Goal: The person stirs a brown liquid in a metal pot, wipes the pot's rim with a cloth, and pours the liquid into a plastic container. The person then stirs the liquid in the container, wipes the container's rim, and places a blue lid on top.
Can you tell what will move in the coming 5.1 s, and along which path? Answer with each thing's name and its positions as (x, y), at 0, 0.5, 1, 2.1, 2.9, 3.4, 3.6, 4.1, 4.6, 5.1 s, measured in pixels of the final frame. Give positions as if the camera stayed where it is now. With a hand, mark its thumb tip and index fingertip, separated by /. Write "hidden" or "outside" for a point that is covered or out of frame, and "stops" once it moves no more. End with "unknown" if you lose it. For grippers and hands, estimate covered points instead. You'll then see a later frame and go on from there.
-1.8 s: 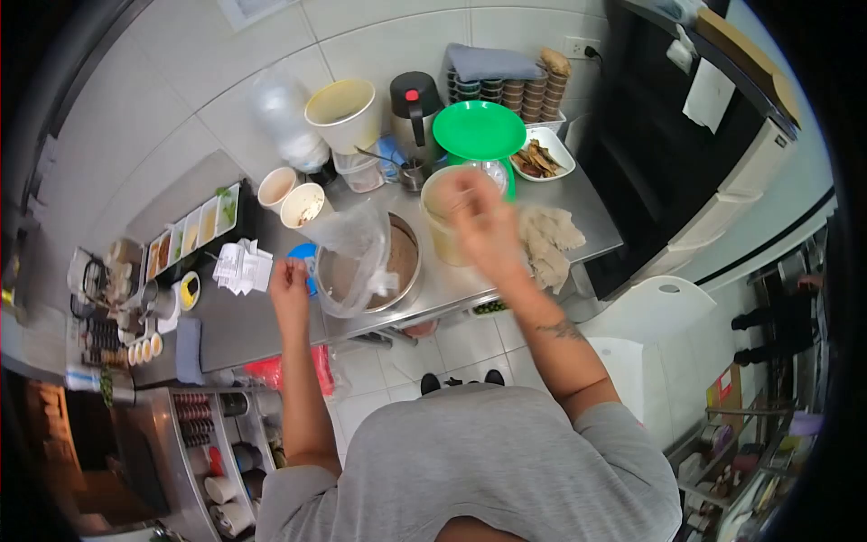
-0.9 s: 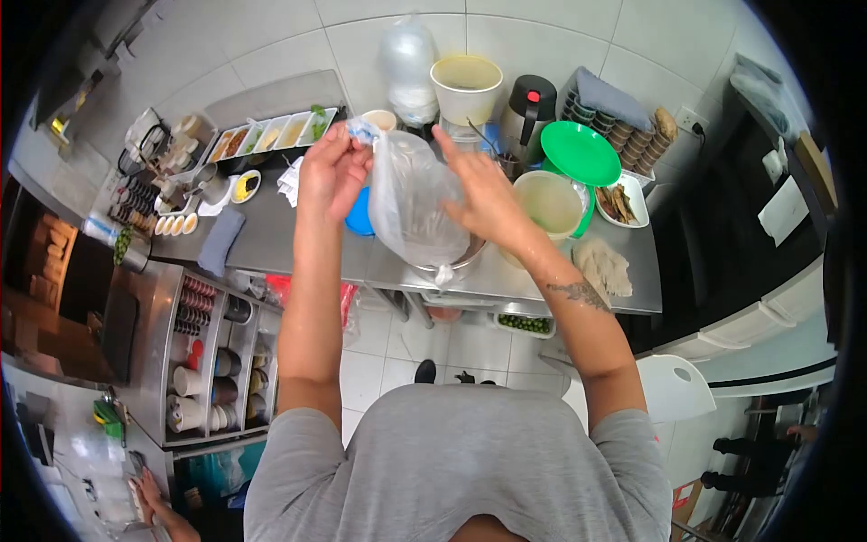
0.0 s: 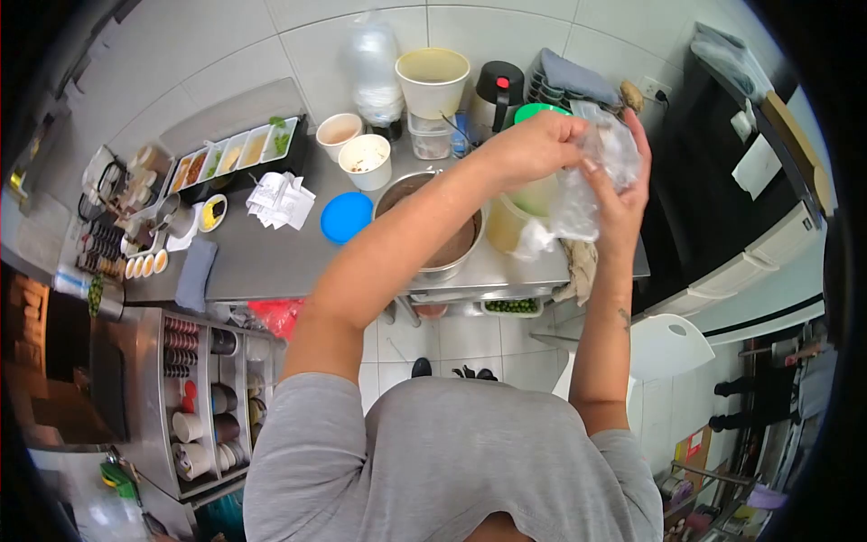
clear plastic bag: (591, 176) (598, 267) (572, 259) (567, 317) (444, 289) (452, 288) (462, 284) (523, 342) (597, 237) (468, 280)
metal pot: (436, 233) (436, 233) (436, 233) (436, 233) (426, 211) (423, 205) (421, 205) (429, 212) (429, 212) (421, 212)
long metal spoon: (437, 198) (437, 192) (427, 209) (427, 210) (377, 208) (380, 201) (382, 190) (415, 184) (422, 198) (386, 198)
left hand: (590, 160)/(599, 159) (443, 172)/(435, 164) (423, 193)/(425, 182) (422, 199)/(424, 193) (370, 191)/(377, 181) (369, 184)/(380, 177) (374, 169)/(382, 161) (401, 181)/(415, 161) (414, 187)/(426, 173) (374, 173)/(380, 164)
right hand: (594, 162)/(618, 121) (622, 255)/(619, 249) (583, 231)/(596, 238) (544, 263)/(549, 261) (424, 254)/(481, 208) (438, 250)/(472, 204) (453, 253)/(468, 214) (517, 341)/(518, 317) (585, 237)/(599, 215) (429, 261)/(469, 198)

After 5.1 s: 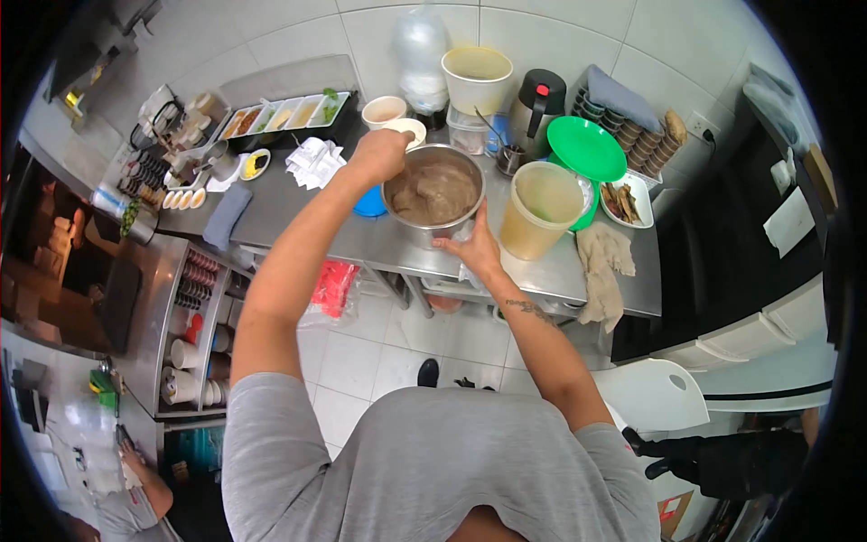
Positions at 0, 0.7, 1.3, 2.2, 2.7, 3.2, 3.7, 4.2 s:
clear plastic bag: (469, 271) (464, 234) (464, 232) (462, 234) (478, 221) (417, 254) (466, 226) (442, 242)
long metal spoon: (406, 178) (406, 168) (435, 166) (428, 175) (431, 153) (416, 174) (396, 176) (388, 175)
left hand: (398, 151)/(406, 145) (403, 150)/(420, 139) (421, 149)/(432, 141) (409, 156)/(417, 151) (418, 139)/(426, 134) (408, 151)/(417, 142) (387, 154)/(396, 152) (384, 153)/(392, 148)
right hand: (434, 244)/(486, 193) (436, 239)/(486, 195) (435, 238)/(486, 197) (435, 235)/(483, 198) (478, 192)/(484, 188) (427, 225)/(428, 220) (476, 189)/(472, 193) (448, 209)/(448, 209)

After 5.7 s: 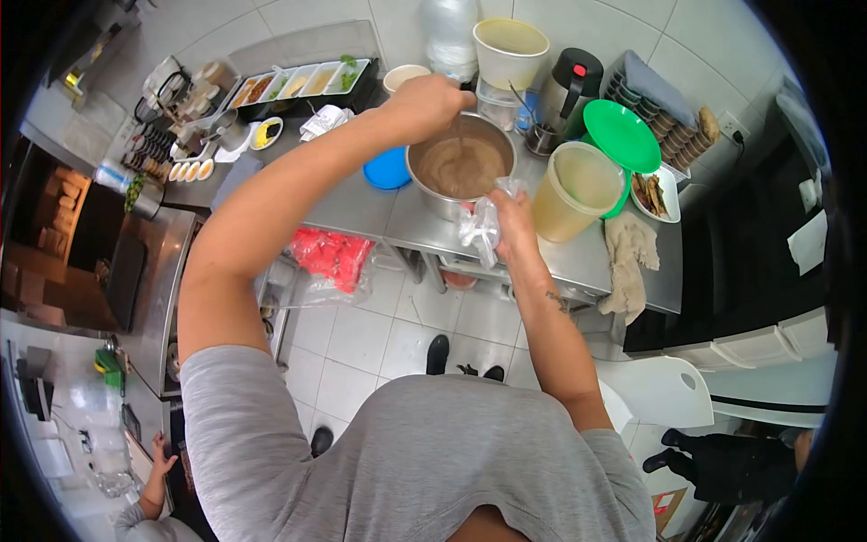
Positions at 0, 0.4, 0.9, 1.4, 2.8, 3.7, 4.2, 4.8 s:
clear plastic bag: (482, 225) (464, 232) (465, 232) (479, 228) (464, 246) (496, 217) (484, 228) (476, 230)
long metal spoon: (459, 134) (434, 151) (427, 159) (421, 159) (451, 145) (474, 131) (448, 145) (446, 147)
left hand: (448, 116)/(459, 108) (427, 125)/(435, 117) (428, 129)/(438, 117) (414, 134)/(419, 127) (442, 120)/(450, 115) (451, 110)/(460, 105) (438, 123)/(450, 115) (435, 125)/(443, 119)
right hand: (490, 190)/(486, 180) (479, 196)/(481, 186) (479, 196)/(484, 187) (485, 191)/(490, 183) (485, 197)/(482, 199) (504, 180)/(511, 176) (491, 193)/(488, 185) (485, 196)/(489, 188)

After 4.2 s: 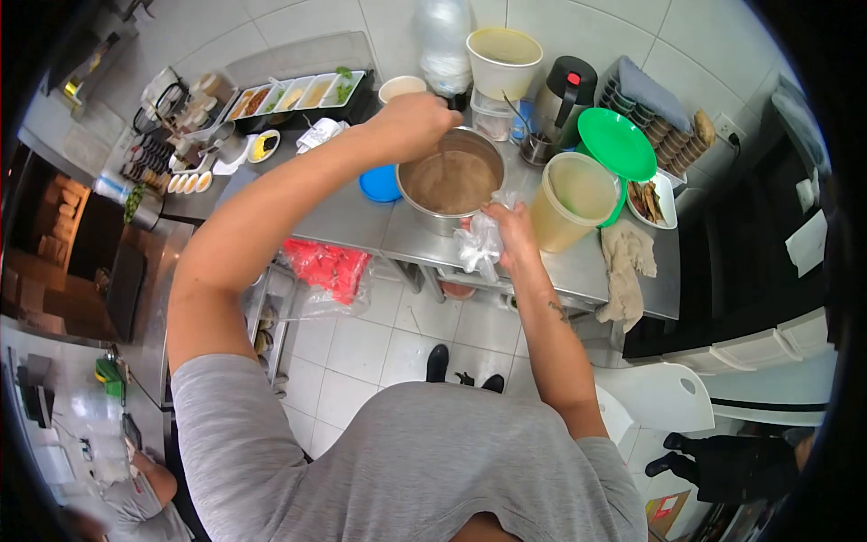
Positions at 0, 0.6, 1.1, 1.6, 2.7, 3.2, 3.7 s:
clear plastic bag: (480, 241) (471, 243) (511, 333) (551, 341) (599, 284) (595, 350) (629, 434)
long metal spoon: (442, 159) (440, 161) (497, 159) (500, 151) (494, 144) (494, 144) hidden
left hand: (431, 138)/(444, 128) (429, 140)/(437, 132) (496, 141)/(512, 131) (496, 133)/(521, 123) (594, 179)/(604, 184) (616, 269)/(624, 269) (630, 420)/(629, 406)
right hand: (486, 206)/(482, 198) (479, 209)/(484, 201) (497, 343)/(502, 323) (556, 315)/(554, 318) (609, 261)/(609, 247) (635, 307)/(625, 302) (660, 455)/(651, 436)

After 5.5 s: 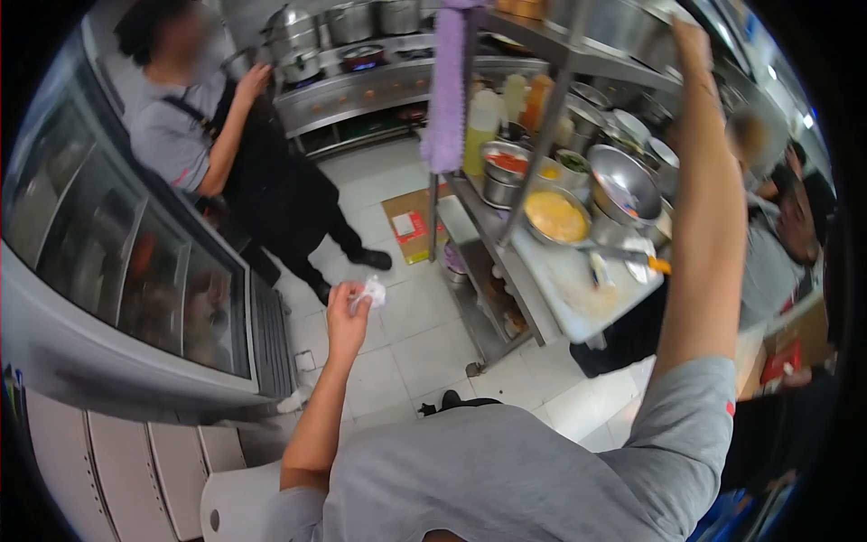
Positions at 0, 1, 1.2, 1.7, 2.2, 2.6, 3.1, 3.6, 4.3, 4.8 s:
left hand: (367, 300)/(362, 294) (223, 196)/(225, 174) (265, 248)/(263, 231) (312, 303)/(266, 261) outside unknown
right hand: (671, 23)/(683, 22) (611, 62)/(632, 59) (606, 72)/(627, 66) (467, 102)/(466, 78) outside outside unknown

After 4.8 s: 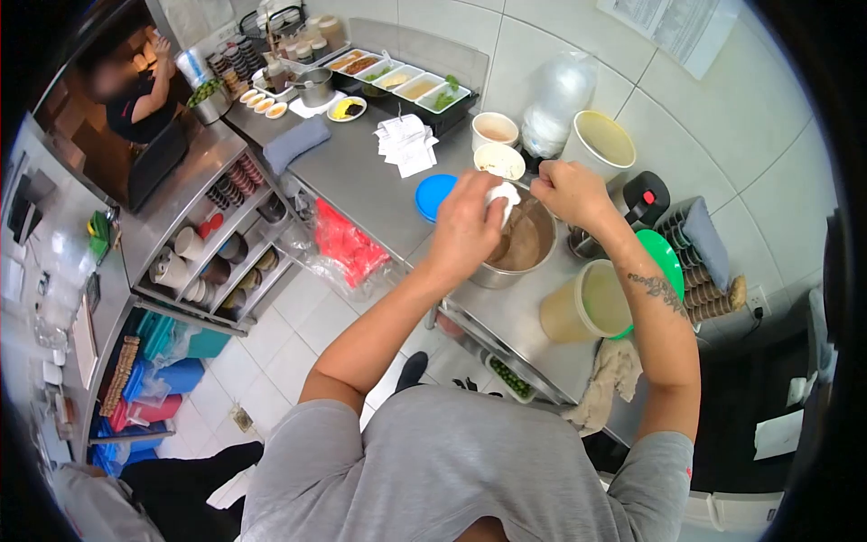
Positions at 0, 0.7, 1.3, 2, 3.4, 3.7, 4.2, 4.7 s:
long metal spoon: (516, 221) (536, 228) (533, 218) (525, 197) (549, 204) (553, 217) (559, 182) (557, 197)
white paper napkin: (504, 199) (514, 235) (476, 189) (485, 198) (478, 204) (479, 213) (556, 216) (561, 247)
left hand: (502, 200)/(499, 184) (505, 234)/(514, 224) (479, 182)/(485, 176) (479, 199)/(487, 188) (478, 201)/(486, 194) (481, 209)/(489, 199) (548, 212)/(555, 206) (553, 236)/(561, 237)
right hand: (539, 185)/(549, 189) (555, 195)/(561, 203) (560, 211)/(554, 202) (564, 219)/(554, 204) (579, 189)/(586, 195) (577, 200)/(583, 202) (563, 160)/(567, 156) (565, 173)/(568, 170)

